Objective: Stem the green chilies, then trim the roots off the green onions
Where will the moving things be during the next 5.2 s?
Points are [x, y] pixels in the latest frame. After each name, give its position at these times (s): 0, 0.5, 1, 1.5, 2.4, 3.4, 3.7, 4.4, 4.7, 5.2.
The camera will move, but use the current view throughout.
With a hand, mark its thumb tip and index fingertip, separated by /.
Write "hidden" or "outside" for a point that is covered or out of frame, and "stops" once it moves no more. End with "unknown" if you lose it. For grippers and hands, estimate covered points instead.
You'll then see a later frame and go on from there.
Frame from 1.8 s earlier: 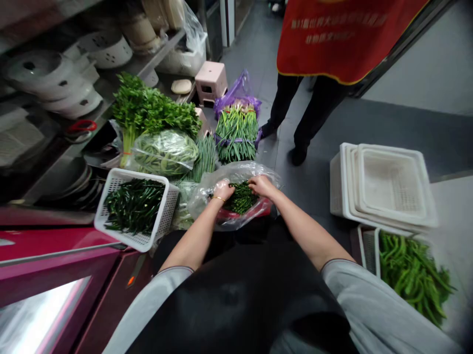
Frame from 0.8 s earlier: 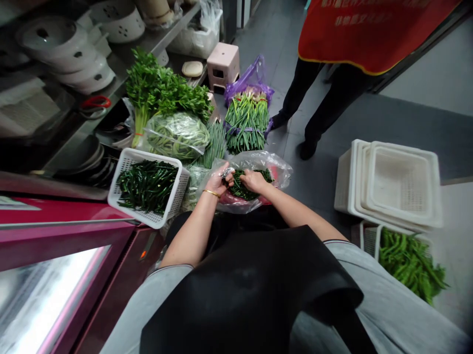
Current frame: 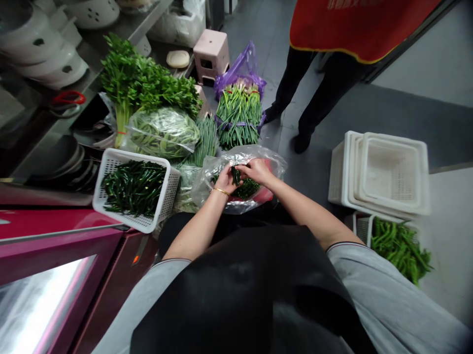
clear plastic bag of green chilies: [244, 179] [244, 179] [244, 179] [244, 179] [250, 170] [245, 168] stops
handful of green chilies: [236, 175] [231, 181] [237, 176] [231, 186] [239, 145] [241, 173] [239, 178] [229, 166] [239, 171] [232, 178]
left hand: [233, 161]/[240, 168] [243, 172]/[238, 176] [251, 180]/[244, 183] [242, 177]/[238, 177] [255, 143]/[250, 144] [254, 172]/[251, 172] [246, 168]/[245, 172] [242, 160]/[235, 167] [253, 173]/[247, 174] [243, 171]/[240, 176]
right hand: [242, 165]/[243, 169] [253, 170]/[254, 170] [241, 170]/[251, 182] [250, 184]/[252, 184] [264, 168]/[261, 168] [252, 176]/[251, 177] [254, 168]/[253, 166] [252, 174]/[253, 172] [250, 170]/[255, 175] [254, 170]/[258, 169]

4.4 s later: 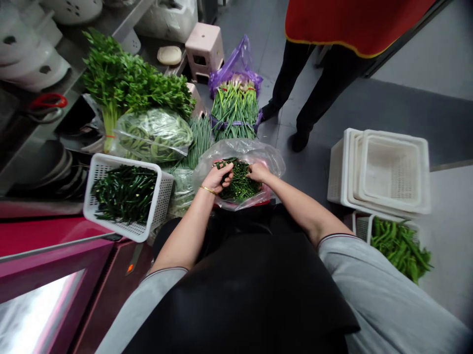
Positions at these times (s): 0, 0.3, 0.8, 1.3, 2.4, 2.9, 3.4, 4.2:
handful of green chilies: [222, 171] [234, 175] [225, 183] [234, 177] [233, 187] [219, 180] [217, 179] [231, 176]
left hand: [235, 165]/[229, 171] [248, 177]/[242, 178] [237, 176]/[234, 181] [246, 170]/[240, 173] [246, 193]/[239, 194] [224, 173]/[226, 172] [226, 167]/[221, 171] [244, 180]/[242, 173]
right hand: [248, 176]/[249, 174] [246, 174]/[251, 178] [249, 172]/[255, 171] [243, 162]/[241, 165] [239, 179]/[250, 188] [236, 163]/[240, 161] [239, 166]/[238, 164] [235, 174]/[243, 182]

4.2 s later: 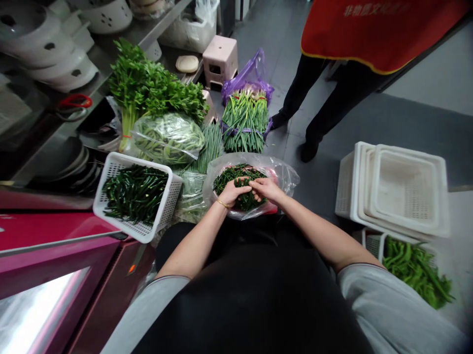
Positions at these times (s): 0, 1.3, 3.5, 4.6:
handful of green chilies: [241, 184] [231, 195] [211, 201] hidden
left hand: [254, 189]/[252, 182] [237, 185]/[236, 188] [222, 192]/[219, 189] [85, 160]/[92, 162]
right hand: [245, 182]/[252, 190] [253, 170]/[256, 168] [223, 201]/[232, 212] [246, 182]/[256, 185]

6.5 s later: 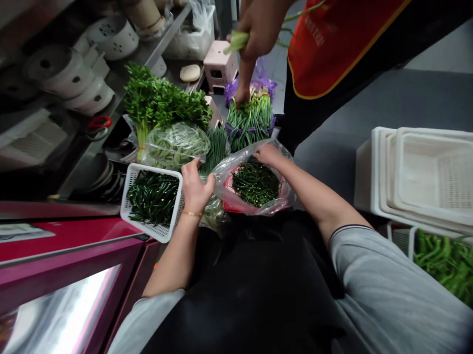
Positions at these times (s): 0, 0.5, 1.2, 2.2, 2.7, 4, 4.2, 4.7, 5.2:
handful of green chilies: hidden hidden [236, 179] [225, 173] [228, 173] [233, 180] [236, 172] [218, 178] [217, 175]
left hand: [215, 175]/[209, 163] [242, 177]/[242, 176] [240, 174]/[240, 183] [235, 170]/[232, 174] [239, 172]/[235, 177] [234, 185]/[237, 181] [239, 179]/[238, 180] [227, 174]/[225, 178] [227, 172]/[223, 173]
right hand: [249, 157]/[251, 155] [262, 176]/[259, 177] [254, 172]/[254, 174] [256, 177]/[256, 177] [247, 182]/[251, 178] [242, 182]/[244, 181] [240, 174]/[246, 174] [229, 177]/[232, 178] [230, 176]/[231, 175]

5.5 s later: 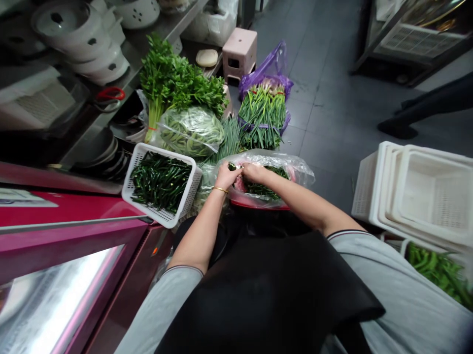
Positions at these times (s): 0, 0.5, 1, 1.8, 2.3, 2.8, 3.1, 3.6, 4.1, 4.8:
handful of green chilies: [232, 167] [238, 172] [231, 169] [239, 177] [243, 194] [245, 173] [247, 175] [244, 176] [230, 164] [231, 165]
left hand: [241, 170]/[236, 168] [247, 180]/[243, 180] [240, 174]/[236, 173] [242, 186]/[241, 182] [238, 203]/[242, 200] [254, 180]/[248, 175] [258, 182]/[251, 177] [253, 185]/[248, 179] [242, 170]/[236, 165] [242, 171]/[241, 168]

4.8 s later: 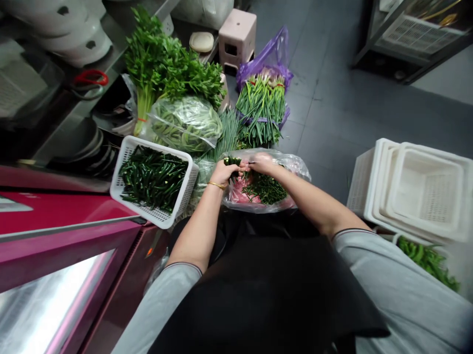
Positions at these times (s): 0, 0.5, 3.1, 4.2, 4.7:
handful of green chilies: [231, 162] [236, 167] [231, 167] [236, 171] [246, 176]
left hand: [243, 168]/[242, 166] [250, 168]/[243, 166] [241, 172]/[235, 169] [249, 178]/[242, 176] [258, 182]/[253, 178]
right hand: [247, 166]/[248, 166] [246, 175]/[247, 185] unknown

